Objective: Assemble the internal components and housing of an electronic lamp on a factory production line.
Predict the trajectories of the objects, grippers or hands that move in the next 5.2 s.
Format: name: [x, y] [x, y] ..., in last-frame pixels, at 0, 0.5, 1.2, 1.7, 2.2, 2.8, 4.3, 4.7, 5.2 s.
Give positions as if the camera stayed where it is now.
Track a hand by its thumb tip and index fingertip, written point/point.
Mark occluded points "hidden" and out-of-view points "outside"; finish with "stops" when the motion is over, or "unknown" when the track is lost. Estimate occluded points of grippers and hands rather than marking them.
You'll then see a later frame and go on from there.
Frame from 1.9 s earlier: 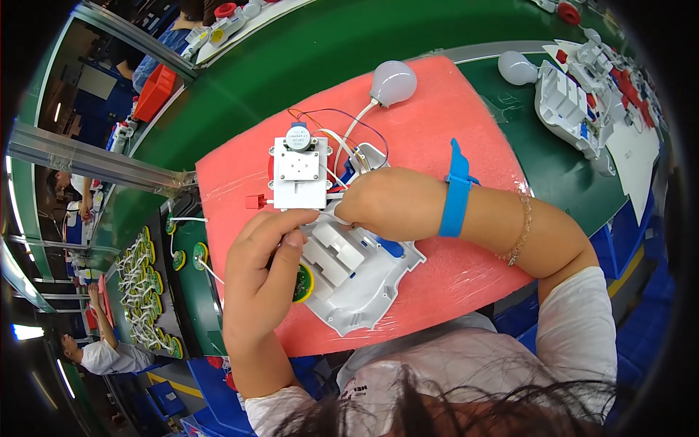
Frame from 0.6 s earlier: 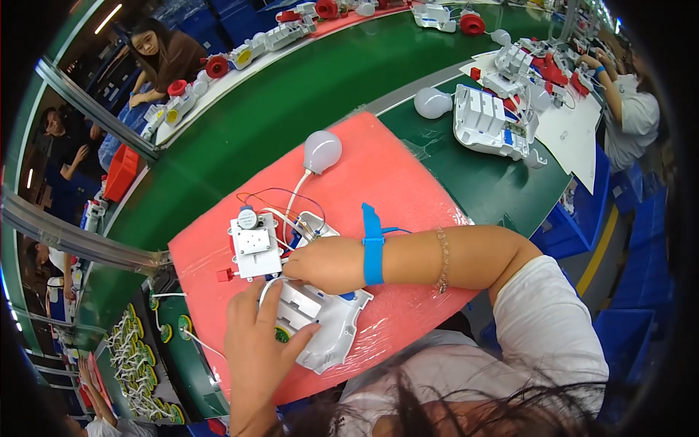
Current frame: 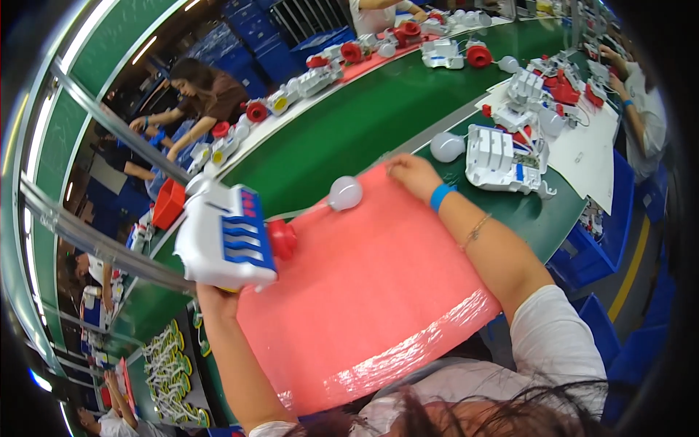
white lamp housing assembly with red rotor and bulb: [226, 236] [252, 168] [317, 147] [268, 192] stops
white lamp housing assembly with red rotor and bulb: [505, 158] [505, 158] [505, 158] [505, 158] [493, 153] [369, 264] [362, 301] [379, 291] [399, 287]
left hand: [199, 256]/[214, 244] [254, 167]/[234, 176] [312, 137]/[297, 139] [356, 236]/[344, 214] [347, 294]/[336, 270] [304, 318]/[281, 293] [351, 247]/[326, 230] [370, 235]/[338, 219] [400, 226]/[353, 206]
right hand: [390, 169]/[386, 167] [376, 188]/[372, 186] [370, 193]/[365, 191] [414, 176]/[413, 163] [471, 181]/[473, 159] [392, 324]/[374, 312] [369, 234]/[358, 179] [405, 270]/[400, 261] [424, 258]/[417, 252]

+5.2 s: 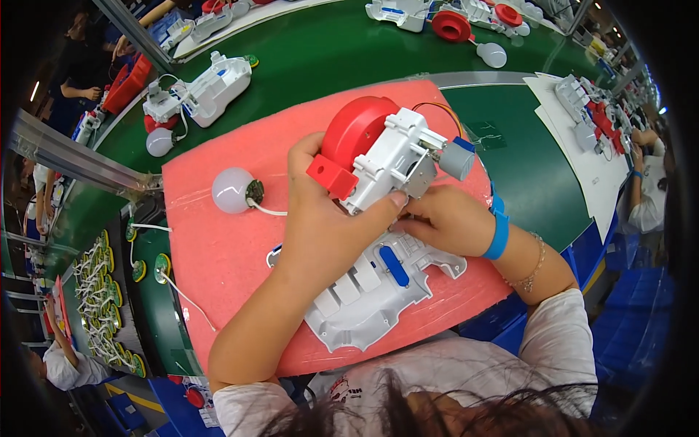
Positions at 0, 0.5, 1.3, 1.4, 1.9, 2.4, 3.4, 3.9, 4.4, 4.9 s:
white lamp housing assembly with red rotor and bulb: [366, 268] [381, 258] [406, 254] [408, 252] [416, 258] [415, 235] [423, 236] [403, 241] [405, 239] [388, 256]
left hand: [396, 192]/[332, 135] [412, 181]/[351, 126] [440, 180]/[383, 125] [438, 179]/[382, 127] [441, 181]/[391, 128] [424, 168]/[364, 125] [412, 161]/[358, 123] [404, 164]/[348, 123] [409, 166]/[357, 122] [390, 177]/[346, 135]
right hand: [405, 230]/[397, 218] [416, 219]/[407, 207] [435, 217]/[422, 207] [437, 216]/[425, 205] [458, 221]/[440, 211] [475, 194]/[455, 186] [451, 199]/[442, 197] [420, 219]/[415, 213] [424, 212]/[420, 205] [419, 228]/[415, 219]

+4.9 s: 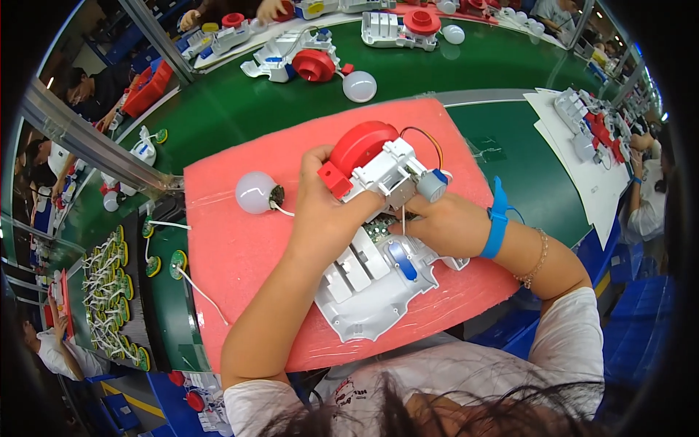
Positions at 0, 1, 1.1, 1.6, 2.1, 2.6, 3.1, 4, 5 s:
white lamp housing assembly with red rotor and bulb: [374, 262] [291, 293] [291, 293] [293, 292] [291, 291] [293, 285] [294, 287] [291, 287] [281, 288]
white lamp housing assembly with red rotor and bulb: [284, 58] [284, 58] [291, 52] [295, 60] [446, 15] [500, 88] [493, 100] stops
white lamp housing assembly with red rotor and bulb: [399, 29] [399, 29] [399, 29] [399, 29] [399, 29] [399, 29] [399, 29] [400, 124] [413, 142]
left hand: [376, 191]/[339, 152] [270, 262]/[247, 217] [271, 261]/[246, 217] [277, 259]/[252, 215] [265, 258]/[242, 213] [262, 256]/[239, 212] [267, 257]/[246, 213] [268, 249]/[241, 207] [172, 259]/[158, 253]
right hand: [407, 238]/[405, 229] [311, 79]/[318, 55] [304, 90]/[322, 68] [328, 84]/[326, 78] [508, 28]/[495, 36] [497, 121]/[510, 110] [354, 88]/[363, 72] [431, 189]/[431, 172] [347, 328]/[339, 312]

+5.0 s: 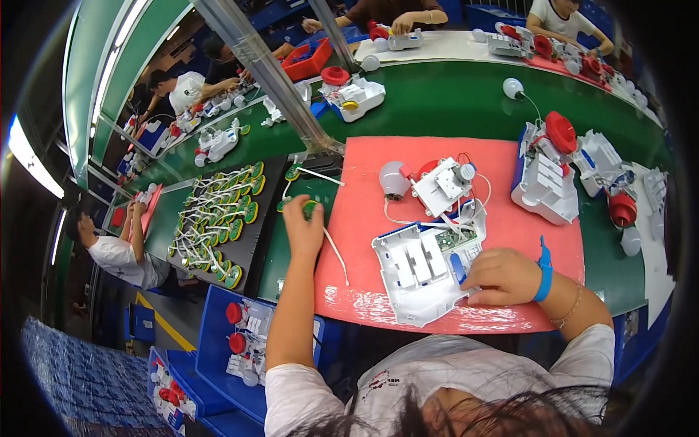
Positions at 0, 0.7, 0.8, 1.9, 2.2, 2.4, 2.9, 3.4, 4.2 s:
white lamp housing assembly with red rotor and bulb: [428, 257] [431, 260] [431, 260] [431, 260] [431, 260] [431, 260] [431, 260] [441, 263] [369, 81]
round yellow-green button board with white cable: [310, 210] [286, 150] [295, 148] [415, 167] [422, 173] [424, 174] [434, 178] [430, 256] [331, 77]
left hand: [317, 207]/[305, 197] [271, 142]/[275, 147] [284, 133]/[287, 137] [410, 169]/[392, 159] [414, 176]/[396, 166] [417, 176]/[398, 169] [425, 185]/[408, 179] [422, 277]/[407, 230] [341, 77]/[327, 73]
right hand: [473, 302]/[468, 289] [478, 259]/[470, 248] [476, 248]/[468, 238] [445, 252]/[439, 246] [448, 249]/[443, 245] [447, 250]/[441, 248] [438, 253]/[435, 244] [442, 254]/[436, 244] [480, 273]/[468, 262]

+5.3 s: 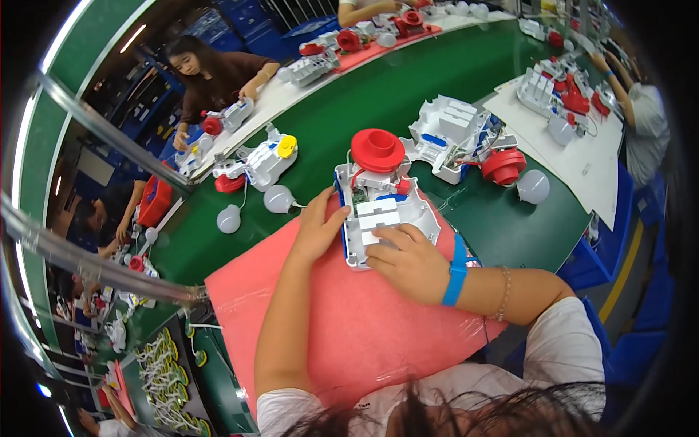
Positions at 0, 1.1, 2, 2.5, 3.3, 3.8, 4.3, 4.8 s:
white lamp housing assembly with red rotor and bulb: [382, 213] [383, 266] [373, 283] [367, 285] [354, 299] [355, 294] [346, 300] [356, 302]
left hand: [346, 210]/[331, 189] [343, 221]/[323, 190] [338, 303]/[313, 272] [350, 280]/[317, 253] [302, 280]/[294, 262] [298, 293]/[290, 274] [321, 337]/[291, 293] [317, 334]/[288, 312]
right hand: [388, 271]/[376, 261] [392, 341]/[382, 331] [392, 297]/[385, 278] [361, 325]/[364, 316] [349, 323]/[350, 330] [384, 300]/[381, 292] [373, 299]/[366, 295] [378, 295]/[369, 293]

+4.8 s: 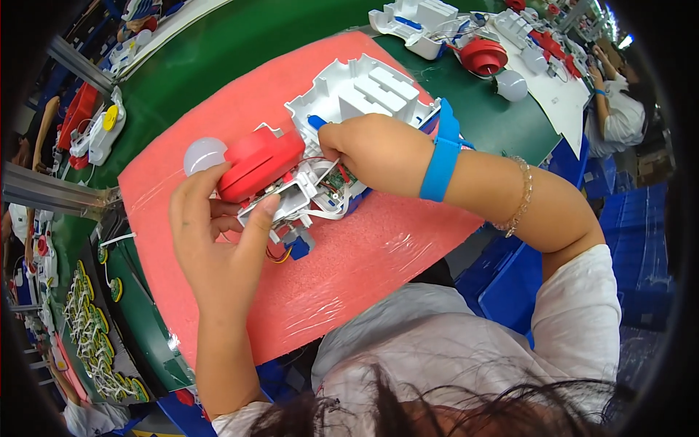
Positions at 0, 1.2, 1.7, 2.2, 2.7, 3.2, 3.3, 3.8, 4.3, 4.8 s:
white lamp housing assembly with red rotor and bulb: [333, 142] [356, 120] [346, 129] stops
left hand: [269, 201]/[226, 164] [299, 198]/[263, 159] unknown
right hand: [349, 156]/[336, 153] [369, 159]/[356, 147] [379, 164]/[361, 153] [367, 163]/[359, 157] [359, 166]/[354, 158] [365, 163]/[356, 156] [364, 162]/[356, 156] [361, 159]/[353, 152] [359, 160]/[355, 153] [367, 175]/[349, 160]

